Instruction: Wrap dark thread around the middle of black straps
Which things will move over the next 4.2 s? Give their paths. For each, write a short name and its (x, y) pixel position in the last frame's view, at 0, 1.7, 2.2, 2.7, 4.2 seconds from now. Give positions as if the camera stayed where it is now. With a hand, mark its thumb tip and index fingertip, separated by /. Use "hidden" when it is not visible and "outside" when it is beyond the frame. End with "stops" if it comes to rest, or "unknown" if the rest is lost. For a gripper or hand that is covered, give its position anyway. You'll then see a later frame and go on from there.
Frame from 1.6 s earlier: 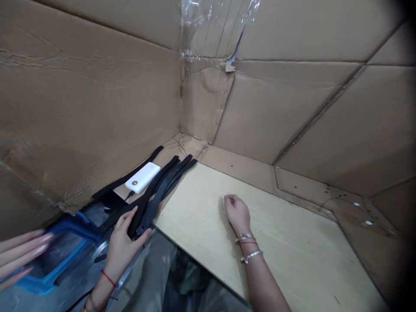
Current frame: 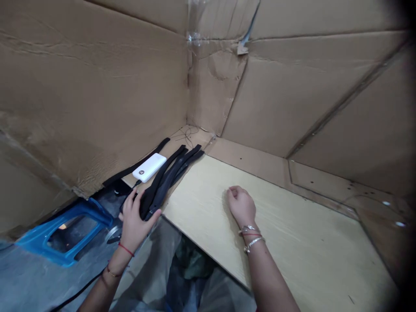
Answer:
bundle of black straps: (159, 184) (163, 183) (163, 183) (163, 183) (174, 190)
right hand: (230, 190)/(229, 190) (222, 191)/(226, 184) (221, 194)/(226, 185) (219, 200)/(225, 191) (211, 201)/(212, 198)

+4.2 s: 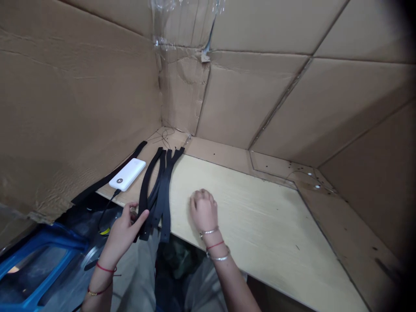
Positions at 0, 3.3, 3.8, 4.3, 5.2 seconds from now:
bundle of black straps: (157, 192) (365, 265) (354, 256) (343, 248) (383, 243)
left hand: (149, 209)/(140, 205) (365, 298)/(347, 281) (359, 297)/(343, 277) (308, 260)/(300, 239) (210, 171)/(213, 168)
right hand: (193, 196)/(194, 193) (346, 255)/(349, 261) unknown

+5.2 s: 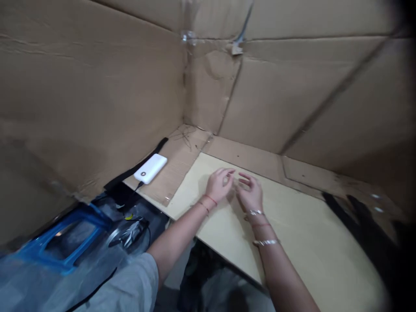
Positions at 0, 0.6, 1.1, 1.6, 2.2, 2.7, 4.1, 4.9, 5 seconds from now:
bundle of black straps: hidden (141, 170) (162, 165) (198, 180) outside outside hidden outside outside
left hand: (234, 176)/(237, 173) (103, 228)/(46, 212) (135, 192)/(127, 176) unknown
right hand: (236, 185)/(238, 175) (140, 212)/(148, 190) (156, 162)/(155, 169) (185, 176)/(188, 175) outside outside unknown

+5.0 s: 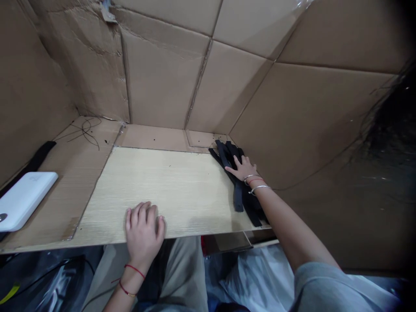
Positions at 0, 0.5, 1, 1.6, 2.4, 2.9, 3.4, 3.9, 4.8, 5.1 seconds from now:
single curved black strap: hidden hidden (238, 171) (207, 215) (160, 242) (154, 244) (161, 237) (160, 232) (159, 230) (156, 232)
left hand: (159, 216)/(156, 207) (159, 216)/(156, 207) (159, 215)/(157, 206) (158, 217)/(158, 207) (153, 290)/(165, 251) outside/(157, 255) outside/(158, 277) outside/(164, 280) outside/(166, 296) outside/(171, 307)
right hand: (226, 166)/(234, 156) (229, 166)/(228, 161) (231, 161)/(234, 159) (200, 187)/(188, 181) (172, 198)/(165, 188) (170, 201)/(157, 191) (171, 201)/(153, 194) (166, 209)/(153, 199) (152, 234)/(154, 205) (142, 245)/(152, 208)

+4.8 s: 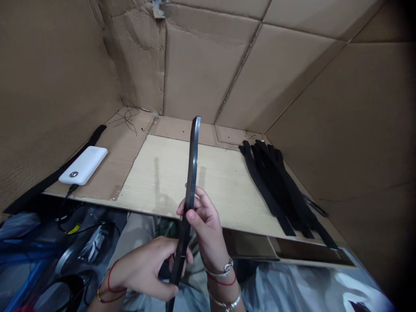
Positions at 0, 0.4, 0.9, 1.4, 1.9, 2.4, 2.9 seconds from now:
single curved black strap: (189, 208) (187, 209) (184, 210) (192, 213) (188, 214) (181, 220) (172, 218)
left hand: (173, 294)/(190, 267) (172, 294)/(195, 276) (179, 300)/(190, 283) outside/(182, 274) (185, 298)/(192, 271) (183, 259)/(190, 220) (181, 223)/(176, 204)
right hand: (187, 207)/(187, 185) (178, 213)/(185, 187) (178, 214)/(182, 188) (200, 198)/(187, 183) (195, 203)/(182, 187) (184, 212)/(171, 197) (215, 230)/(208, 217)

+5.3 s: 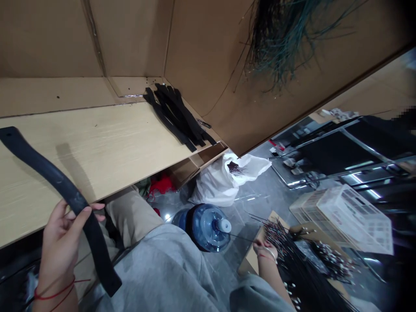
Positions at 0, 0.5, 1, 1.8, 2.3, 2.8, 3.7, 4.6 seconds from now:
single curved black strap: (73, 196) (81, 199) (75, 202) (74, 202) (69, 202) (70, 203) (76, 199) (132, 207)
blue water jug: (205, 227) (205, 227) (194, 219) (181, 201) hidden hidden (179, 200) (179, 200)
left hand: (98, 204)/(88, 197) (101, 204)/(91, 194) (91, 203)/(83, 191) (88, 203)/(80, 190) (85, 204)/(76, 190) (85, 204)/(77, 192) (91, 205)/(86, 195) (147, 242)/(134, 211)

